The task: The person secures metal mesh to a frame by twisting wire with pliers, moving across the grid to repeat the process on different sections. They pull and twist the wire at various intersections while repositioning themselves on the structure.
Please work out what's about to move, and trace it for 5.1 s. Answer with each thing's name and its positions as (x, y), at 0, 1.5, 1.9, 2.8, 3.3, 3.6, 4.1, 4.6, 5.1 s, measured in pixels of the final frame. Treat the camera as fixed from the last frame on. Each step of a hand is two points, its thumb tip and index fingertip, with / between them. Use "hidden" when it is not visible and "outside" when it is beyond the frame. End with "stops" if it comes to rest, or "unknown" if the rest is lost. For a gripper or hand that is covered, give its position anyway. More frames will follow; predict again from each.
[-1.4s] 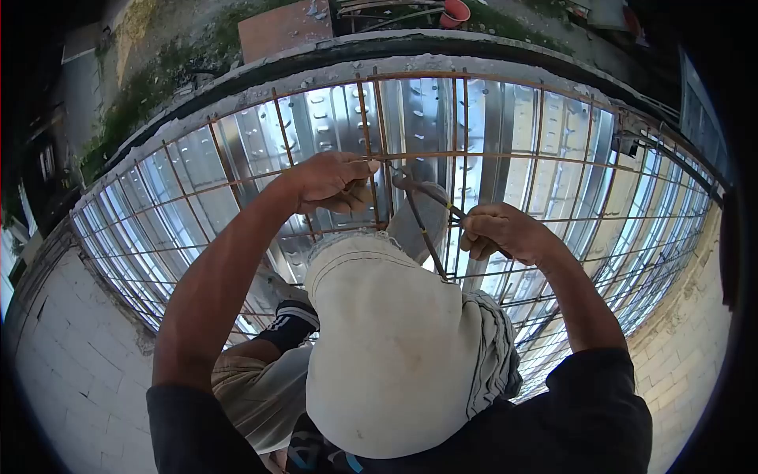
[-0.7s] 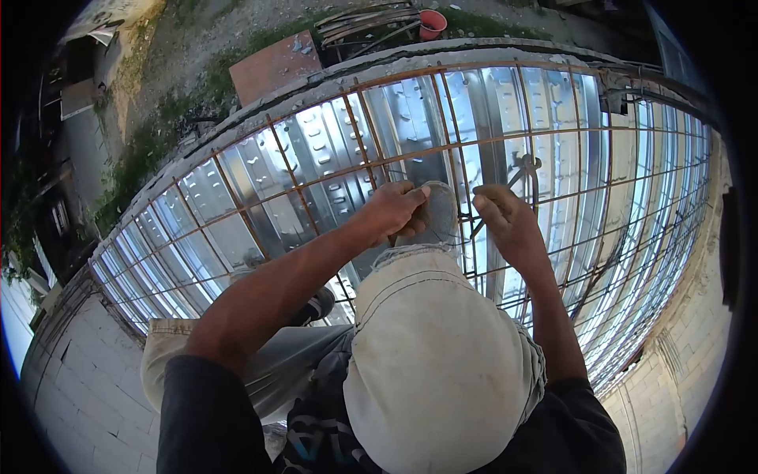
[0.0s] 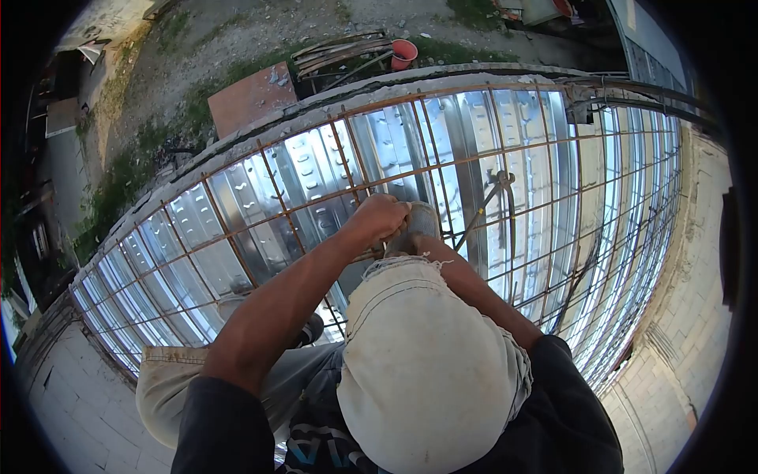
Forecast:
short thin tie wire: hidden (326, 118) (339, 115) (356, 118) (344, 115) (335, 101) (345, 100) (358, 110) (349, 123)
left hand: (411, 205)/(407, 220) (324, 113)/(316, 107) (323, 108)/(320, 107) (345, 111)/(344, 104) (349, 116)/(350, 109) (335, 114)/(331, 97) (377, 123)/(359, 107) (345, 119)/(341, 111) (356, 113)/(356, 90)
right hand: (401, 257)/(413, 247) (388, 140)/(383, 140) (367, 132)/(361, 133) (370, 124)/(369, 131) (355, 132)/(358, 129) (348, 101)/(354, 97) (349, 94)/(347, 87) (371, 104)/(368, 102) (332, 144)/(345, 131)

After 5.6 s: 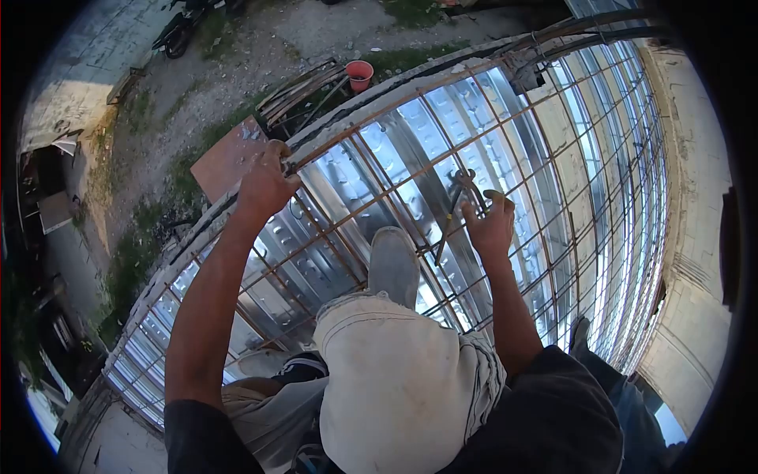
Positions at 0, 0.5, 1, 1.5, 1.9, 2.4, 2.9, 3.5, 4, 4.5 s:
long-handled steel pliers: (459, 204) (459, 203) (396, 188) (339, 187) (313, 199) (330, 173) (315, 198) (317, 194) (323, 195) (334, 171)
left hand: (296, 176)/(284, 151) (287, 182)/(287, 165) (289, 191)/(293, 167) (304, 194)/(299, 188) (310, 206)/(301, 193) (312, 202)/(303, 193) (311, 209)/(311, 207) (292, 196)/(307, 204) (286, 194)/(320, 207) (313, 166)/(343, 161)
right hand: (467, 205)/(488, 193) (464, 200)/(463, 206) (382, 191)/(385, 185) (348, 216)/(334, 182) (313, 226)/(310, 188) (347, 186)/(361, 176) (329, 230)/(344, 220) (319, 211)/(360, 205) (333, 229)/(355, 220) (353, 190)/(337, 150)

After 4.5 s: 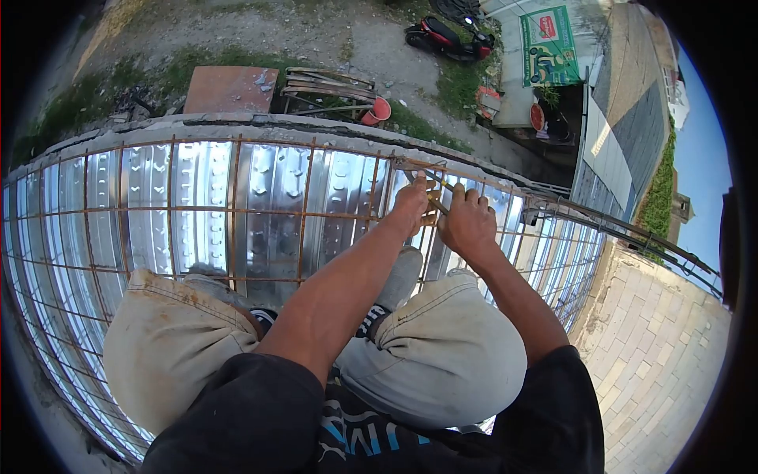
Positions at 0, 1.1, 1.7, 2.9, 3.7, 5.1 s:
long-handled steel pliers: (435, 188) (415, 197) (431, 205) (432, 202) (433, 208) (521, 263)
left hand: (421, 172)/(435, 186) (416, 175)/(421, 187) (423, 168)/(426, 185) (419, 164)/(425, 185) (422, 162)/(424, 182) (455, 197)/(452, 207)
right hand: (448, 211)/(464, 183) (415, 211)/(419, 231) (434, 223)/(445, 224) (427, 224)/(426, 231) (437, 217)/(410, 232) (450, 225)/(442, 226)

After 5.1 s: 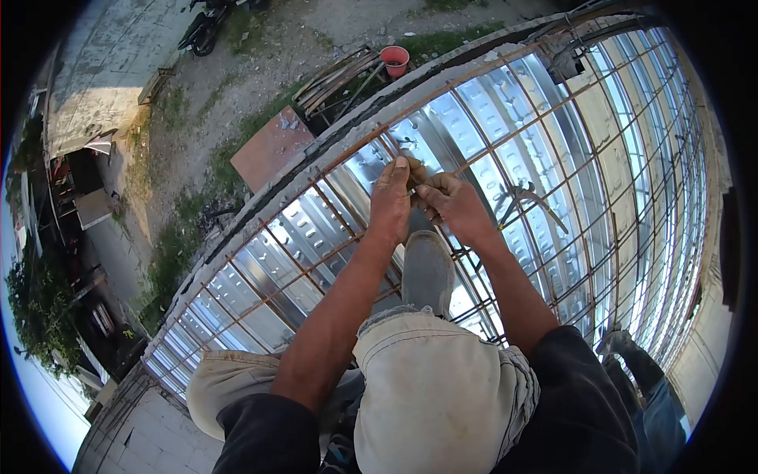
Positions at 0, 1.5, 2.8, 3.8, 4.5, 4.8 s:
long-handled steel pliers: (525, 205) (525, 205) (525, 205) (525, 205) (515, 214) (510, 207)
short thin tie wire: (412, 184) (385, 127) (394, 122) (388, 133) (383, 130) (381, 128)
left hand: (400, 159)/(416, 165) (377, 125)/(373, 122) (388, 134)/(380, 123) (385, 138)/(381, 127) (381, 132)/(388, 125) (377, 137)/(374, 122)
right hand: (423, 193)/(422, 195) (400, 136)/(395, 125) (405, 120)/(394, 105) (394, 130)/(398, 135) (537, 220)/(544, 212) (519, 217)/(518, 217)

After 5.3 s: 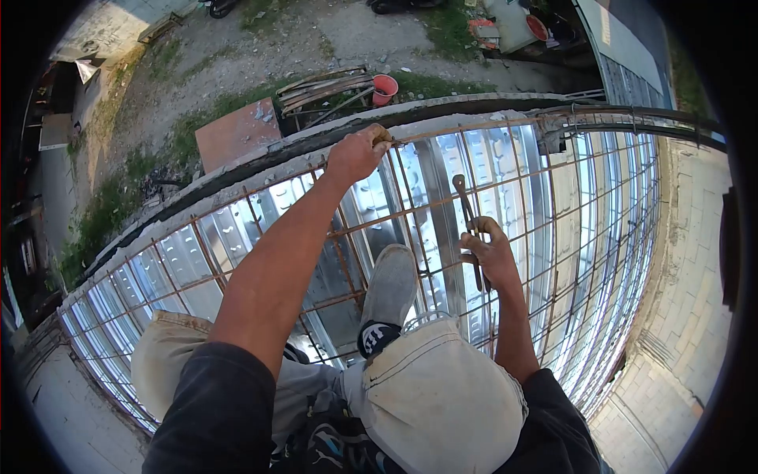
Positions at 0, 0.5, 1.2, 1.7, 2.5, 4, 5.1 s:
long-handled steel pliers: (471, 225) (439, 146) (426, 146) (437, 155) (433, 157) (430, 171) (437, 161)
left hand: (388, 147)/(384, 139) (384, 148)/(384, 139) (385, 147)/(384, 139) (381, 146)/(384, 141) (379, 145)/(387, 141) (382, 169)/(380, 162) (402, 222)/(400, 218)
right hand: (466, 234)/(469, 229) (466, 169)/(444, 155) (455, 160)/(456, 156) (469, 169)/(458, 148) (445, 178)/(465, 156) (440, 172)/(450, 205) (437, 179)/(466, 183)

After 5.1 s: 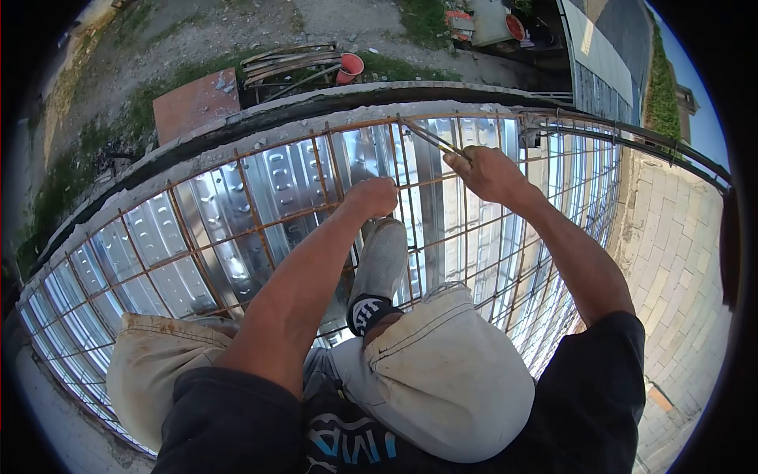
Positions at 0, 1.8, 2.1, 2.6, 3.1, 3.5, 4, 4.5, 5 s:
long-handled steel pliers: (439, 142) (383, 161) (394, 162) (402, 174) (397, 180) (441, 213) (473, 261) stops
left hand: (391, 198)/(386, 194) (392, 195)/(395, 192) (395, 189)/(392, 189) (395, 190)/(390, 189) (401, 190)/(395, 192) (402, 185)/(386, 196) (403, 181)/(386, 197) (395, 174)/(373, 190) (407, 184)/(376, 193)
right hand: (449, 159)/(470, 166) (410, 186)/(399, 202) (442, 182)/(437, 198) (451, 181)/(441, 198) (417, 204)/(414, 212) (468, 248)/(454, 248) (456, 339)/(462, 343) (429, 374)/(428, 376) (491, 322)/(487, 320)

